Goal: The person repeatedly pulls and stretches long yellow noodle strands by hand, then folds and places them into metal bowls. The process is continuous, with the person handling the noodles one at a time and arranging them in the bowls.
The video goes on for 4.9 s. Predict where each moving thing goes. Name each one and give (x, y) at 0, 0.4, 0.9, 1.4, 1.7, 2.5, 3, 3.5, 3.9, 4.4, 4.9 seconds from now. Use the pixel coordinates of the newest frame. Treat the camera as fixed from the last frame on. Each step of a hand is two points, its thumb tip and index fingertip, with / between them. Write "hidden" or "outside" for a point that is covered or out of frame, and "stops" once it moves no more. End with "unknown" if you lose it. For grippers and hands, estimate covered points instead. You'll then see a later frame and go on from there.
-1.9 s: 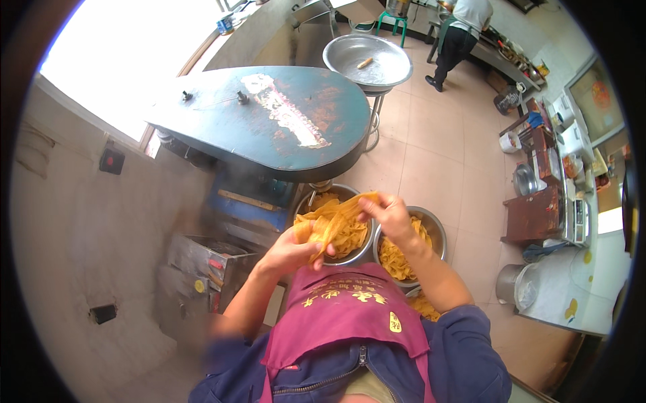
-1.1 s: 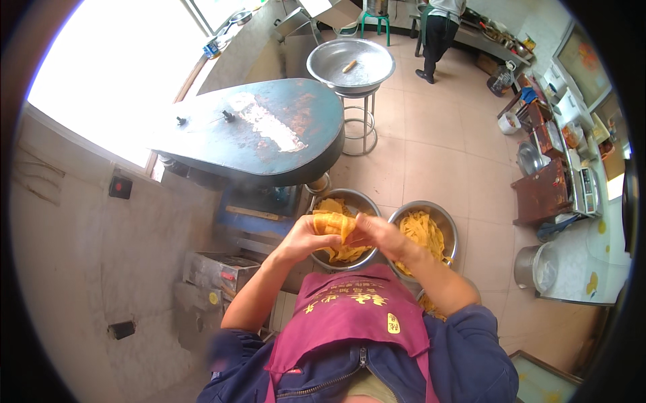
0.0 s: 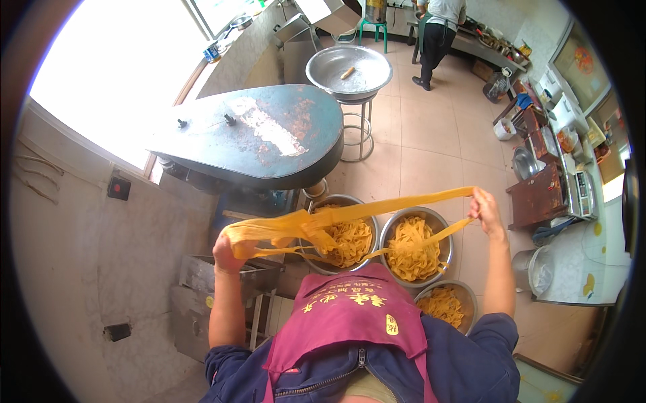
bunch of long yellow noodle strands: (338, 219) (350, 221) (348, 224) (345, 233) (345, 227) (340, 242) (365, 221) (371, 233) (378, 219) (300, 219) (298, 225)
left hand: (223, 234)/(244, 225) (207, 232)/(222, 233) (164, 224)/(173, 220) (304, 245)/(310, 231) (322, 222)/(332, 217) (219, 242)/(220, 217) (351, 229)/(345, 210) (321, 213)/(352, 208) (316, 210)/(324, 203) (250, 221)/(256, 209) (301, 242)/(307, 215)
right hand: (475, 188)/(472, 197) (518, 187)/(512, 193) (541, 204)/(533, 210) (436, 239)/(422, 215) (372, 241)/(350, 206) (489, 203)/(475, 166) (389, 233)/(365, 184) (377, 261)/(328, 205) (398, 252)/(401, 248) (357, 204)/(322, 215) (328, 245)/(311, 223)

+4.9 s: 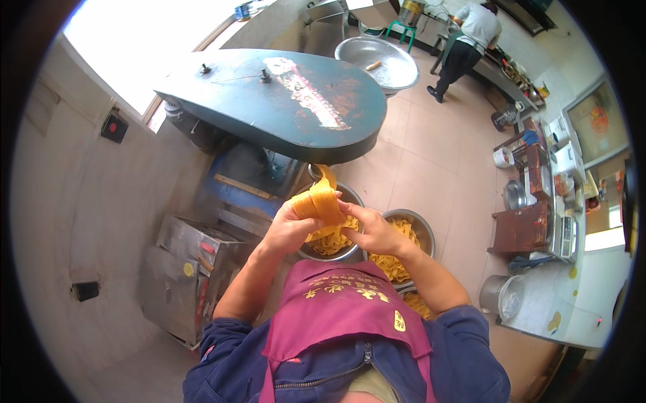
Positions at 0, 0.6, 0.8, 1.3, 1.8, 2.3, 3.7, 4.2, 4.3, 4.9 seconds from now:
bunch of long yellow noodle strands: (321, 203) (347, 204) (351, 208) (369, 225) (346, 225) (349, 215) (380, 217) (409, 205) (408, 200) (389, 219)
left hand: (325, 222)/(337, 194) (360, 226)/(359, 182) (365, 234)/(364, 197) (294, 218)/(294, 225) (319, 203)/(331, 198) (350, 236)/(342, 186) (374, 232)/(364, 194) (311, 226)/(312, 203) (297, 215)/(303, 204) (228, 209)/(234, 197)
right hand: (345, 230)/(332, 203) (361, 244)/(362, 237) (370, 240)/(367, 232) (450, 237)/(442, 237) (394, 270)/(386, 273) (391, 231)/(385, 234) (410, 213)/(415, 216) (535, 175)/(530, 181) (542, 172)/(535, 176) (567, 201)/(561, 190)

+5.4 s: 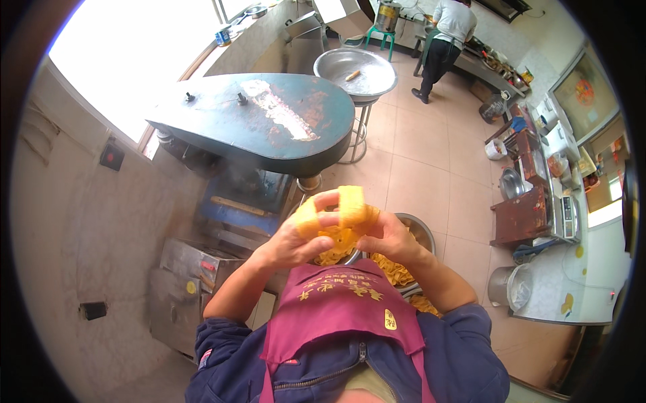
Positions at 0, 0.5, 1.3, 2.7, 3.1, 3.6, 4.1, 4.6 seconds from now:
bunch of long yellow noodle strands: (341, 214) (348, 222) (380, 231) (403, 227) (391, 241) (348, 229) (293, 224) (301, 252)
left hand: (331, 242)/(344, 219) (191, 209)/(202, 199) (279, 260)/(318, 227) (294, 208)/(301, 204) (282, 228)/(286, 222) (260, 265)/(260, 251) (251, 262)/(251, 243) (270, 266)/(271, 256)
right hand: (356, 234)/(342, 219) (517, 199)/(507, 185) (476, 229)/(469, 168) unknown

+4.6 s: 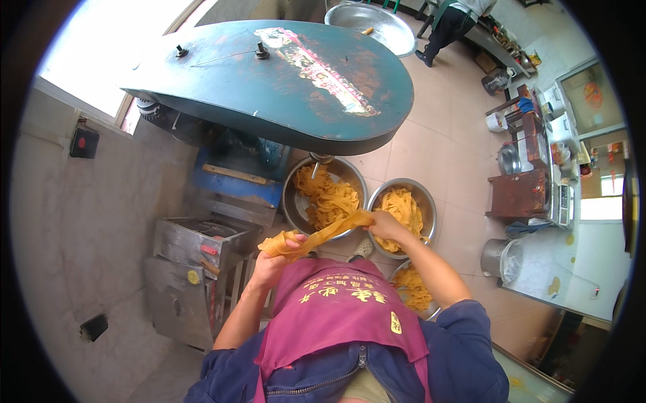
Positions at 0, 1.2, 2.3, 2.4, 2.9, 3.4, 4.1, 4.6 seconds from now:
bunch of long yellow noodle strands: (323, 234) (337, 225) (345, 241) (345, 240) (362, 229) (373, 223) (356, 233) (362, 236)
left hand: (292, 256)/(295, 245) (346, 235)/(357, 225) (324, 207)/(339, 201) (316, 201)/(330, 194) (362, 231)/(370, 234) (378, 233)/(388, 222) (324, 194)/(331, 177) (309, 196)/(310, 183)
right hand: (368, 226)/(361, 220) (344, 242)/(343, 218) (367, 280)/(358, 271) (370, 279)/(362, 270) (369, 261)/(365, 237) (377, 253)/(371, 244) (397, 272)/(392, 266) (405, 238)/(393, 239)

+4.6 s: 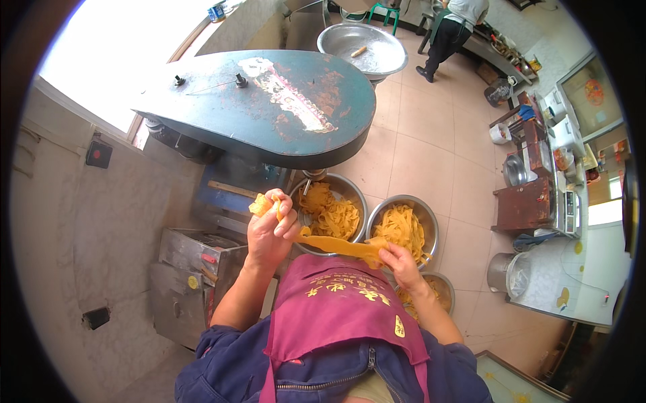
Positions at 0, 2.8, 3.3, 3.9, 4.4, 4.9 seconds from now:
bunch of long yellow noodle strands: (333, 244) (460, 302) (435, 315) (484, 340) (439, 314) (416, 306)
left hand: (278, 205)/(279, 194) (335, 232)/(340, 223) (316, 213)/(318, 207) (315, 142)/(338, 125) (319, 230)/(316, 218) (327, 261)/(338, 249)

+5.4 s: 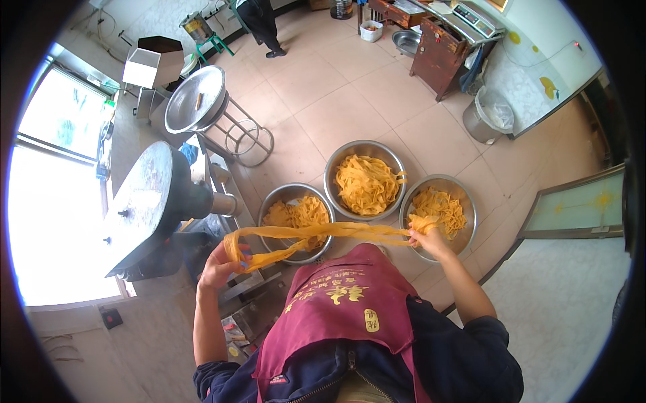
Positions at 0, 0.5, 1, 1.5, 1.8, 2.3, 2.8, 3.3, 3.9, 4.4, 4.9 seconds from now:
bunch of long yellow noodle strands: (328, 231) (330, 239) (332, 242) (331, 218) (334, 202) (319, 201) (315, 212) (328, 217) (313, 197) stops
left hand: (242, 266)/(242, 243) (253, 263)/(253, 256) (269, 259)/(268, 252) (295, 238)/(294, 228) (301, 236)/(298, 229) (286, 231)/(280, 226) (310, 225)/(304, 221) (326, 255)/(322, 249) (339, 232)/(333, 228) (288, 244)/(275, 238) (289, 250)/(278, 247)
right hand: (411, 231)/(410, 225) (406, 239)/(408, 237) (394, 236)/(397, 233) (377, 219)/(379, 216) (361, 206)/(363, 205) (326, 196)/(322, 194) (324, 208)/(324, 206) (348, 205)/(353, 204) (348, 234)/(349, 233) (324, 254)/(323, 255) (329, 259)/(328, 259)

